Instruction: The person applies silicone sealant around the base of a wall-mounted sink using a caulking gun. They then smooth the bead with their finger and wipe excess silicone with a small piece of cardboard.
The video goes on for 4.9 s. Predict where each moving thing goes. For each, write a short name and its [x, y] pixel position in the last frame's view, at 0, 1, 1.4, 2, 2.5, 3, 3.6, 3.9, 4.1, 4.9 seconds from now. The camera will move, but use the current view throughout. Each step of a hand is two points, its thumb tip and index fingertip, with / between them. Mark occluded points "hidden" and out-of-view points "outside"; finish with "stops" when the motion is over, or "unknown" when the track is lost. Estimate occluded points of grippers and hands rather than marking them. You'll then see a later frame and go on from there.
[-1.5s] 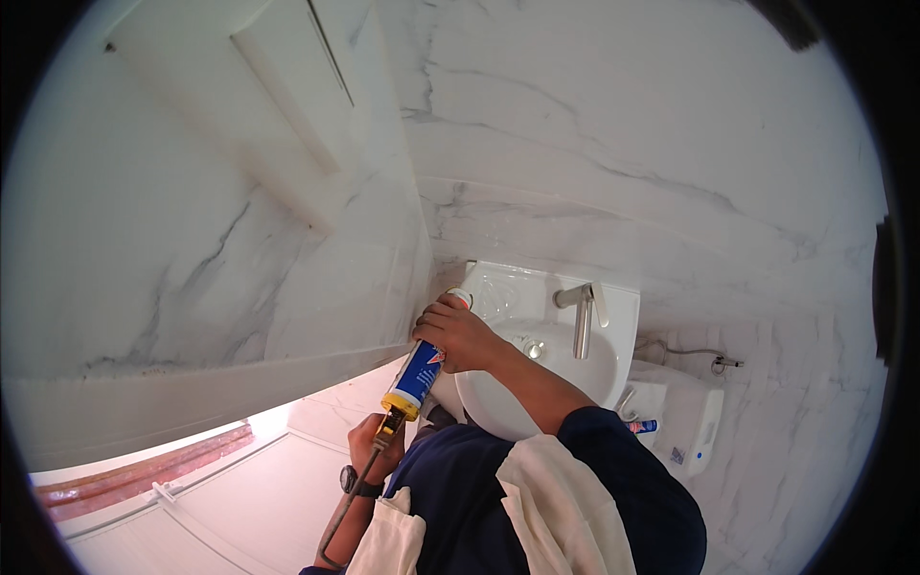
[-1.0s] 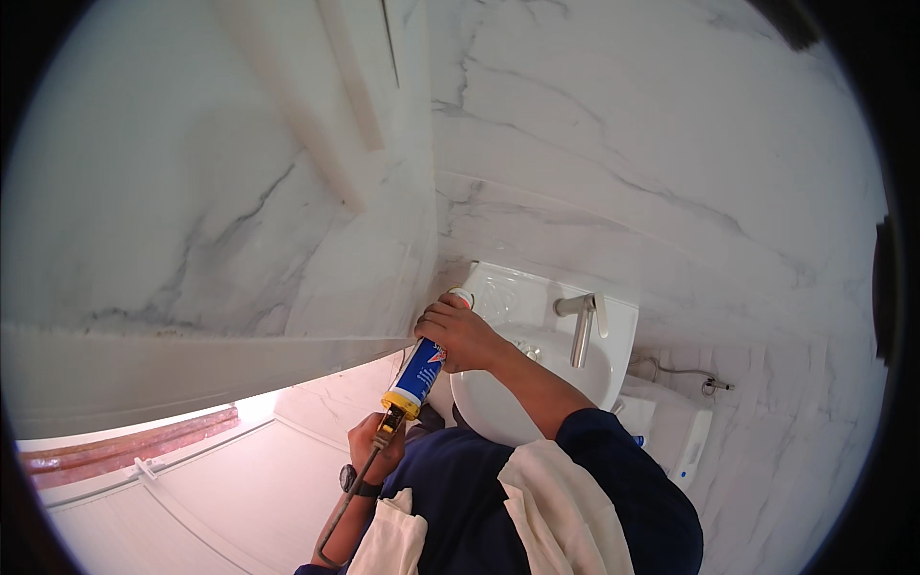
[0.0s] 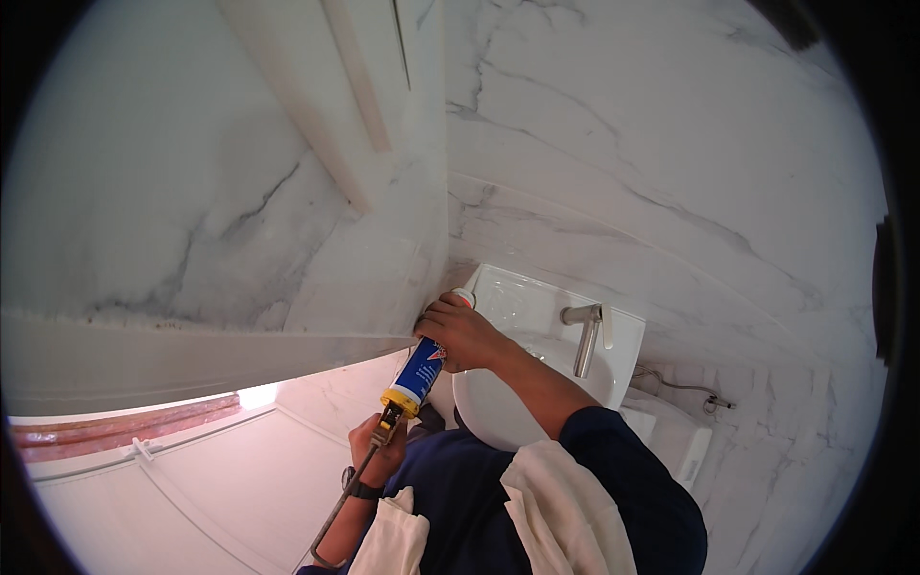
yellow caulking gun with sealant cartridge: [413, 381] [413, 381] [413, 381] [412, 385] [379, 421] [387, 430] [496, 485] [602, 492] [658, 501] [589, 459]
left hand: [400, 420]/[395, 419] [405, 423]/[399, 420] [407, 423]/[400, 420] [409, 430]/[401, 418] [368, 464]/[355, 440] [349, 441]/[360, 457] [423, 482]/[434, 479] [522, 518]/[553, 469] [537, 500]/[563, 464] [552, 455]/[543, 446]
right hand: [440, 355]/[421, 337] [442, 357]/[422, 340] [440, 358]/[420, 339] [433, 365]/[418, 347] [399, 420]/[393, 393] [397, 436]/[399, 411] [491, 495]/[508, 465] [578, 505]/[601, 488] [620, 507]/[634, 504] [566, 473]/[571, 474]

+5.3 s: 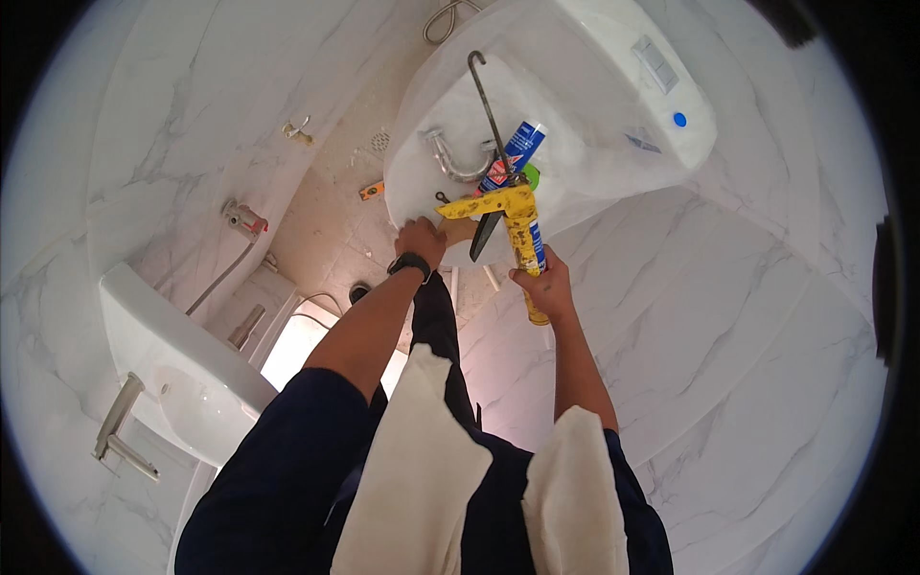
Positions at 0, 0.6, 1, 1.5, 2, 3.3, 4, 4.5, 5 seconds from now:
yellow caulking gun with sealant cartridge: [522, 227] [453, 226] [464, 243] stops
loose blue and red sealant tube: [512, 158] [512, 158] [512, 158] [574, 182] [238, 532] [243, 530] [236, 498] [248, 500] [246, 500]
small brown cardboard piece: [457, 230] [415, 305] [418, 220] [437, 201] hidden [414, 232] stops
left hand: [447, 240]/[430, 235] [407, 321]/[402, 319] [412, 244]/[409, 238] [472, 235]/[432, 204] [291, 570]/[250, 484] [247, 541]/[248, 523] [243, 506]/[243, 498] stops
right hand: [512, 271]/[523, 258] [462, 257]/[483, 240] [493, 200]/[524, 198] [551, 178]/[584, 172] [434, 310]/[482, 323] [199, 523]/[217, 520] [216, 424]/[193, 401] [172, 363]/[163, 318] [162, 321]/[157, 270]

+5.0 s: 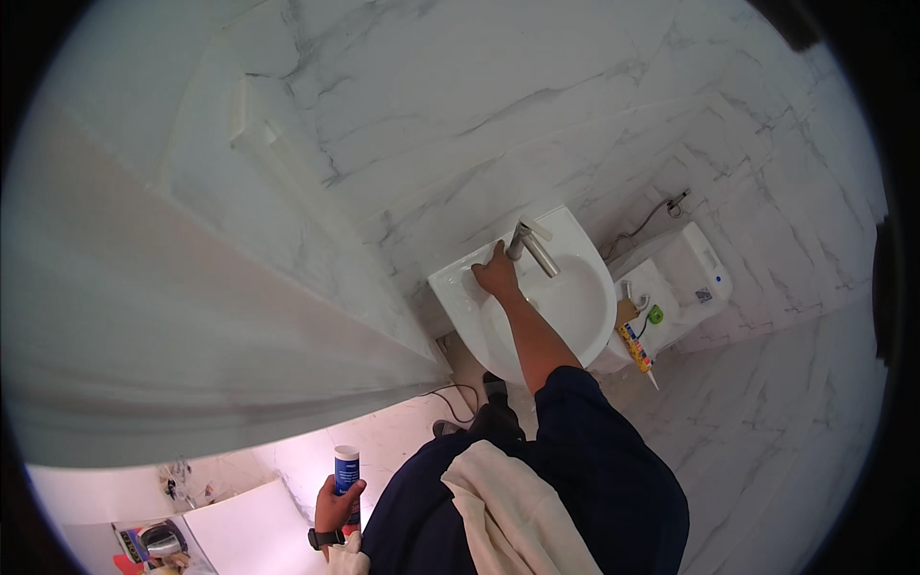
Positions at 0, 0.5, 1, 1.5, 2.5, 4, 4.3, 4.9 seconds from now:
loose blue and red sealant tube: [348, 484] [359, 479] [360, 473] [364, 470] [379, 463] [346, 498] [355, 501] [357, 502]
left hand: [362, 483]/[352, 486] [372, 475]/[362, 477] [376, 469]/[364, 472] [381, 472]/[368, 474] [400, 469]/[380, 461] [338, 473]/[337, 475] stops
right hand: [475, 267]/[505, 242] [465, 272]/[498, 243] [445, 285]/[478, 255] [451, 312]/[437, 301] [434, 481]/[395, 437] [458, 278]/[494, 247] [461, 272]/[500, 243] [428, 301]/[459, 265]

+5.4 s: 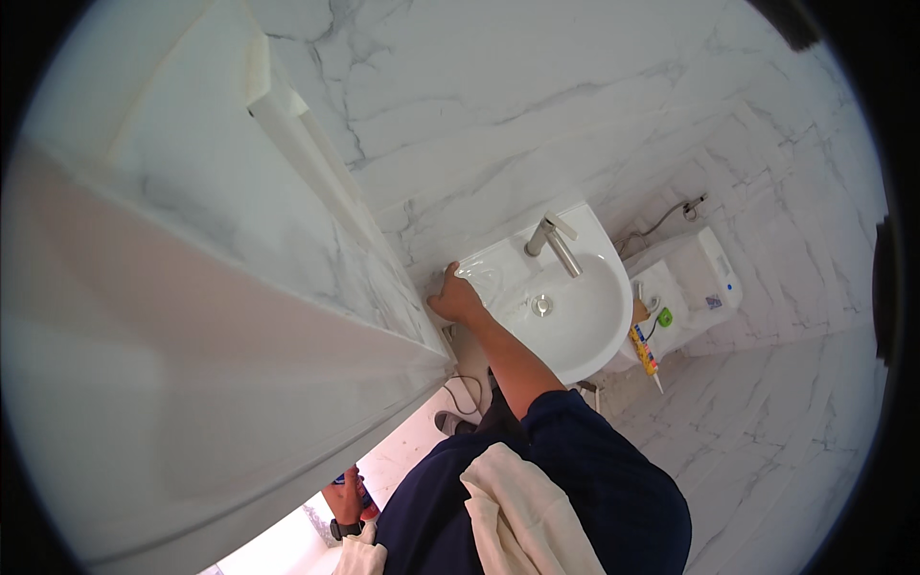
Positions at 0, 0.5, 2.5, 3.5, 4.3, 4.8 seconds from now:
loose blue and red sealant tube: [356, 490] [360, 490] [448, 466] [464, 475] [481, 433] [473, 440]
left hand: [347, 463]/[346, 466] [354, 464]/[355, 469] [458, 459]/[453, 463] [479, 469]/[468, 468] [507, 434]/[478, 420] [493, 436]/[469, 436]
right hand: [433, 299]/[459, 261] [433, 310]/[453, 266] [439, 310]/[438, 302] [444, 335]/[437, 318] [536, 409]/[494, 402] [532, 418]/[493, 415]

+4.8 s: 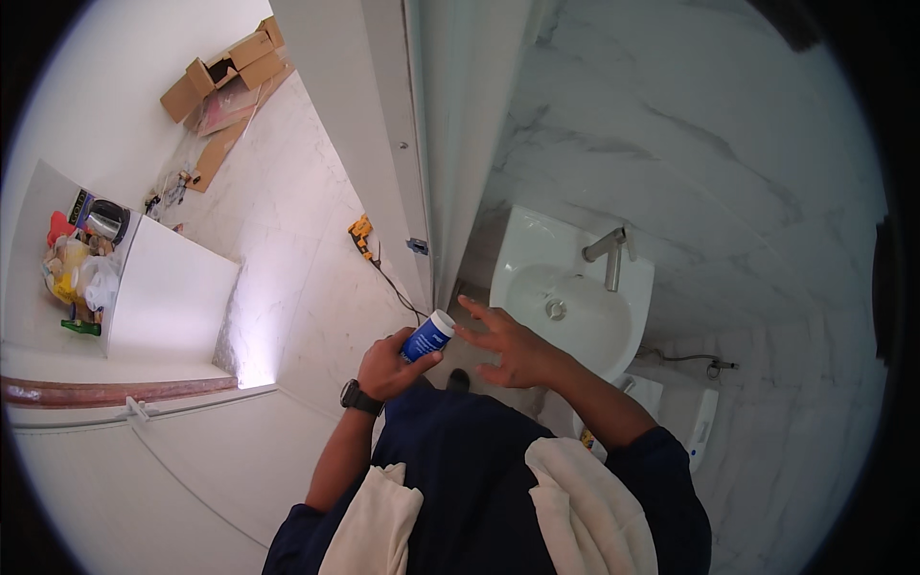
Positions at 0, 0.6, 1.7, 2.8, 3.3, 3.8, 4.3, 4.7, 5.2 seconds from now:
loose blue and red sealant tube: [418, 346] [407, 331] [417, 337] [511, 375] [520, 372] [524, 370] [509, 383] [525, 370] [535, 362]
left hand: [438, 355]/[417, 342] [423, 342]/[409, 330] [428, 341]/[434, 346] [526, 376]/[516, 367] [537, 375]/[527, 361] [539, 370]/[532, 362] [527, 375]/[516, 372] [543, 361]/[531, 361] [553, 354]/[540, 355]
right hand: [482, 369]/[456, 334] [475, 338]/[457, 296] [443, 392]/[468, 328] [606, 263]/[589, 254] [591, 255]/[574, 239] [582, 252]/[578, 247] [605, 261]/[582, 239] [623, 266]/[600, 240] [643, 278]/[620, 250]

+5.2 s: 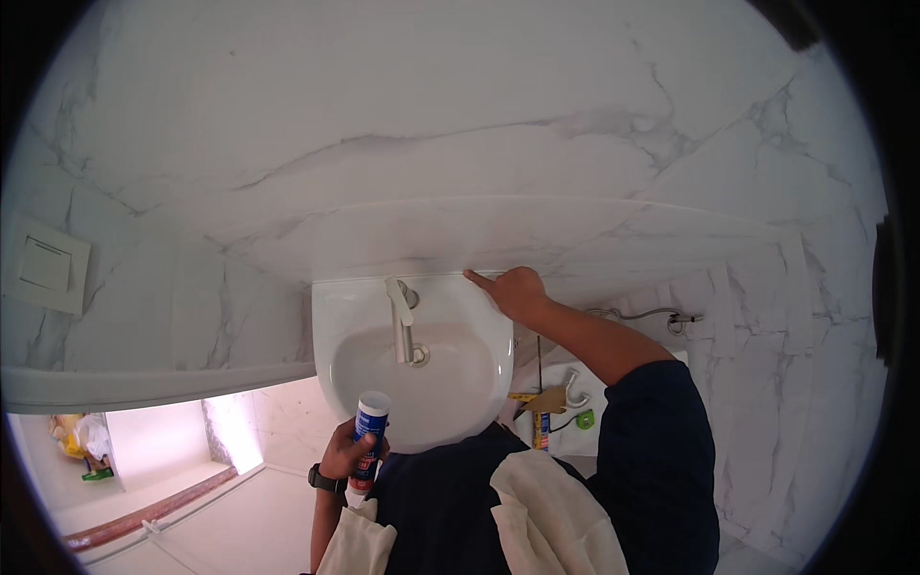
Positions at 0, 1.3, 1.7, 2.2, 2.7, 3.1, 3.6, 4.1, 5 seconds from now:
loose blue and red sealant tube: [367, 441] [359, 447] [384, 425] [418, 406] [435, 400] [513, 429] [544, 405] [582, 406] [591, 397]
left hand: [372, 436]/[383, 426] [364, 443]/[374, 435] [407, 437]/[405, 415] [444, 434]/[437, 395] [452, 428]/[443, 396] [534, 452]/[520, 432] [566, 411]/[559, 389] [537, 424]/[524, 409] [527, 394]/[537, 379]
right hand: [507, 292]/[468, 271] [547, 311]/[524, 269] [580, 360]/[546, 315] [465, 477]/[472, 402] [491, 506]/[486, 468] [543, 489]/[582, 431] [543, 467]/[572, 432] [574, 420]/[602, 412] [527, 429]/[557, 418]

